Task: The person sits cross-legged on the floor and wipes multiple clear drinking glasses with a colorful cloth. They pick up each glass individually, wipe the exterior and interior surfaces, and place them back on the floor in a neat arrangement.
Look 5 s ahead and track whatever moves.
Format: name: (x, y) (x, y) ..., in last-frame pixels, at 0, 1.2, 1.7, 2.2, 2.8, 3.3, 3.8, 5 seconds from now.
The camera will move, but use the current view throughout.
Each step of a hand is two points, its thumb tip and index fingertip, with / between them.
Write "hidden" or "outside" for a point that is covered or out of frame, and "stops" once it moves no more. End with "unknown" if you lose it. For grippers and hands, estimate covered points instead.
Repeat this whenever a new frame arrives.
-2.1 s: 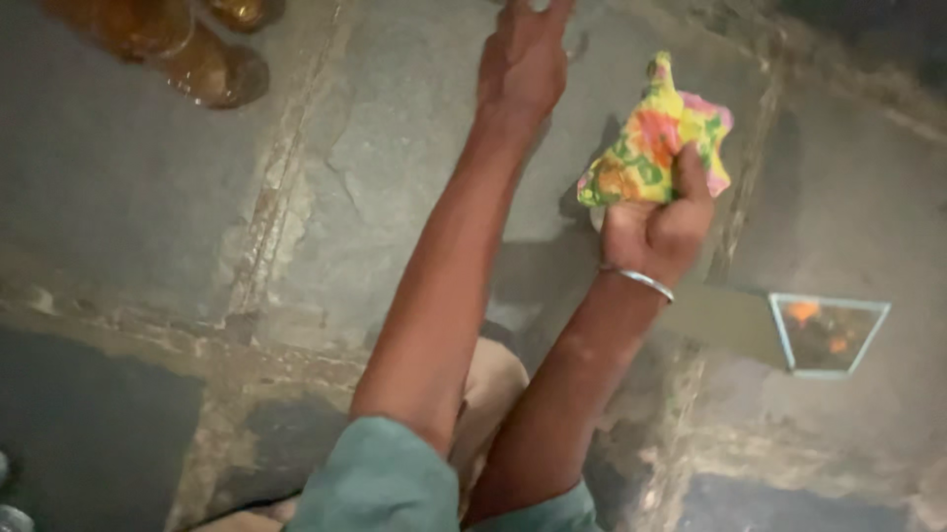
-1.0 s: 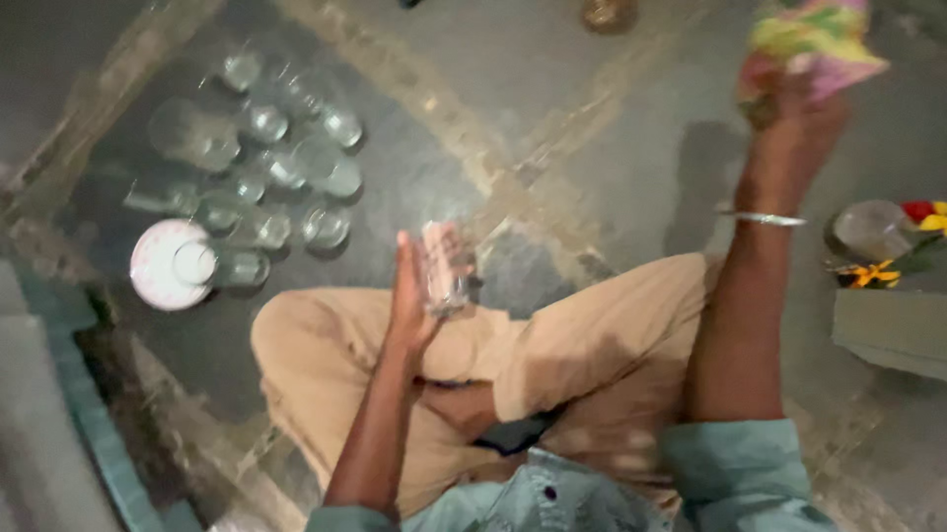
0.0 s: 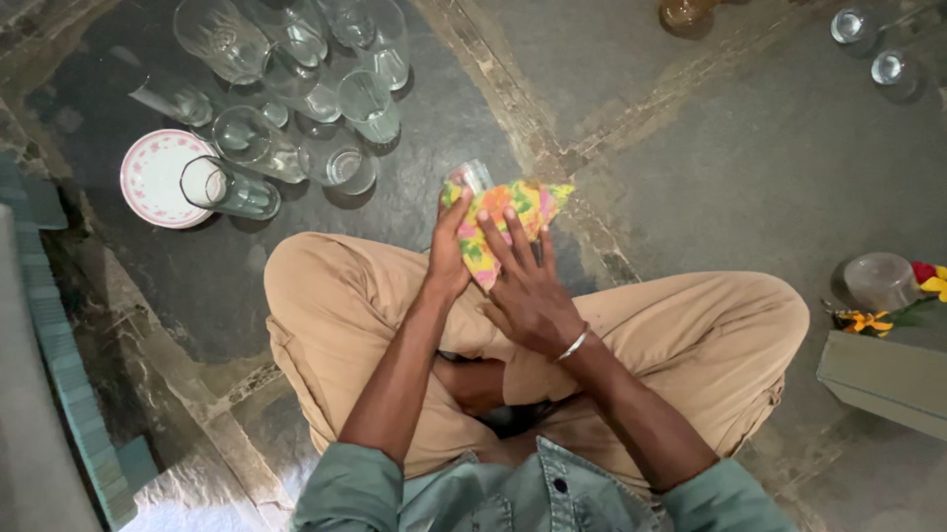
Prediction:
colorful floral cloth: (500, 219) (516, 199) (504, 209) (482, 225) (504, 226) (548, 200) (542, 217) (513, 278)
clear drinking glass: (476, 199) (504, 214) (497, 213) (476, 206) (491, 211) (524, 230) (506, 229) (533, 267)
left hand: (461, 192)/(471, 172) (471, 202)/(502, 179) (466, 204)/(479, 171) (436, 201)/(452, 174) (484, 213)/(463, 176) (550, 257)/(512, 186) (530, 242)/(501, 189) (528, 294)/(534, 214)
right hand: (485, 312)/(483, 272) (495, 231)/(537, 169) (493, 251)/(530, 182) (466, 299)/(498, 217) (530, 251)/(530, 194) (592, 215)/(531, 214) (556, 245)/(533, 222) (565, 189)/(498, 231)

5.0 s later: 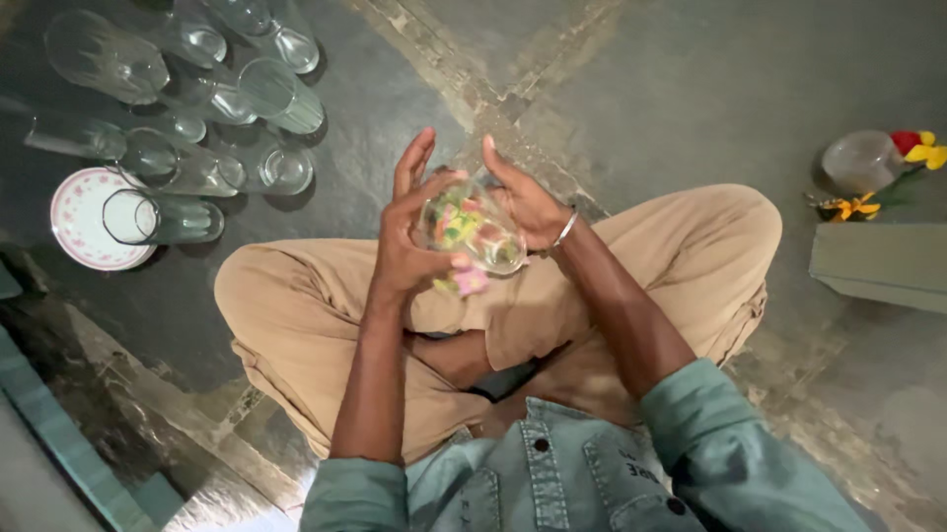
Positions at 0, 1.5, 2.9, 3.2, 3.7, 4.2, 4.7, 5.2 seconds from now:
colorful floral cloth: (466, 244) (484, 150) (453, 172) (437, 177) (431, 176) (435, 167) (486, 244) (463, 169)
clear drinking glass: (473, 229) (443, 165) (431, 185) (432, 185) (440, 186) (439, 201) (461, 225) (438, 193)
left hand: (473, 257)/(462, 174) (464, 208)/(416, 157) (421, 180)/(425, 188) (407, 180)/(427, 178) (443, 199)/(431, 189) (465, 224)/(435, 192) (461, 244)/(438, 181) (475, 171)/(404, 149)
right hand: (496, 139)/(440, 199) (487, 162)/(490, 121) (428, 253)/(429, 183) (420, 258)/(416, 184) (417, 207)/(423, 158) (450, 165)/(458, 184) (469, 151)/(462, 173) (498, 157)/(457, 186)

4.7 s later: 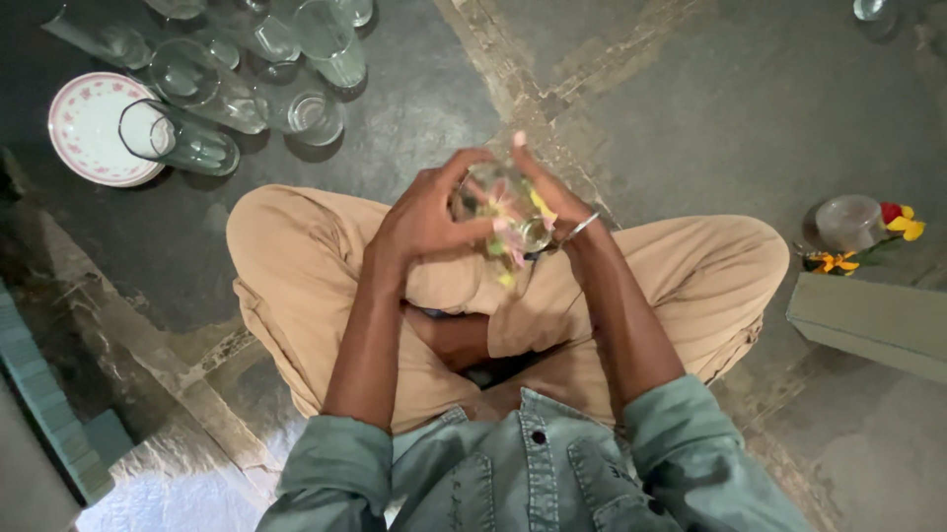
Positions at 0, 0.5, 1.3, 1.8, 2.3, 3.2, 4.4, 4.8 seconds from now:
colorful floral cloth: (512, 233) (508, 154) (523, 205) (510, 242) (550, 157) (524, 142) (489, 247) (497, 202)
clear drinking glass: (500, 207) (485, 170) (482, 169) (509, 179) (452, 163) (462, 158) (466, 230) (487, 190)
left hand: (497, 225)/(487, 158) (529, 157)/(460, 118) (498, 182)/(462, 100) (534, 223)/(501, 129) (421, 134)/(446, 129) (443, 134)/(450, 109) (440, 138)/(492, 187) (450, 154)/(476, 137)
right hand: (523, 136)/(502, 159) (549, 149)/(495, 170) (541, 150)/(510, 175) (501, 188)/(486, 181) (596, 120)/(563, 116) (536, 211)/(540, 127) (486, 267)/(435, 250) (487, 241)/(467, 198)

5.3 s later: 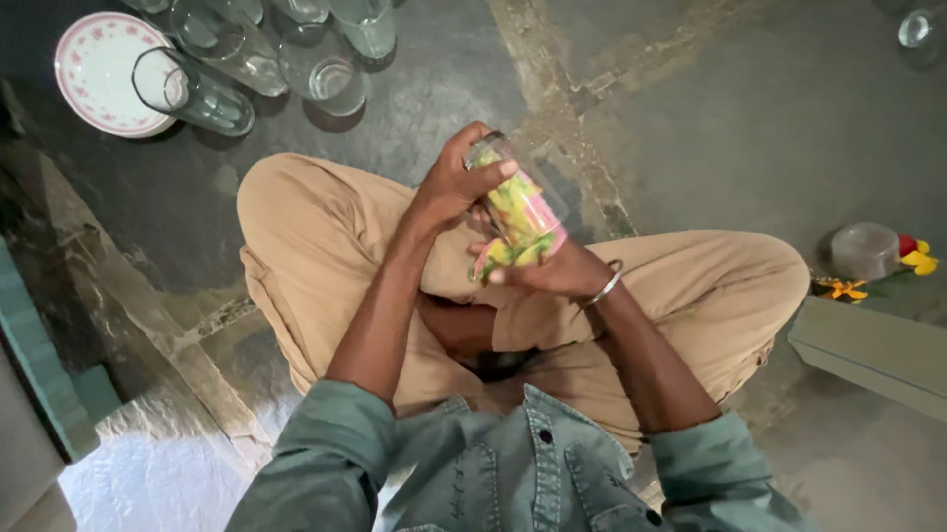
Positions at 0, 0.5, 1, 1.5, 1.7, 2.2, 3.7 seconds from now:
colorful floral cloth: (515, 222) (539, 195) (497, 209) (530, 189) (509, 214) (520, 171) (531, 249)
clear drinking glass: (515, 197) (536, 171) (500, 186) (527, 172) (510, 191) (515, 156) (467, 150)
left hand: (513, 162)/(510, 143) (476, 134)/(485, 135) (468, 131)/(504, 137) (502, 164)/(499, 126) (506, 162)/(506, 110) (491, 148)/(491, 122) (459, 110)/(464, 115)
right hand: (499, 272)/(487, 206) (542, 213)/(514, 184) (477, 261)/(468, 200) (525, 242)/(503, 187) (516, 267)/(493, 196) (513, 217)/(491, 155) (531, 249)/(506, 238)

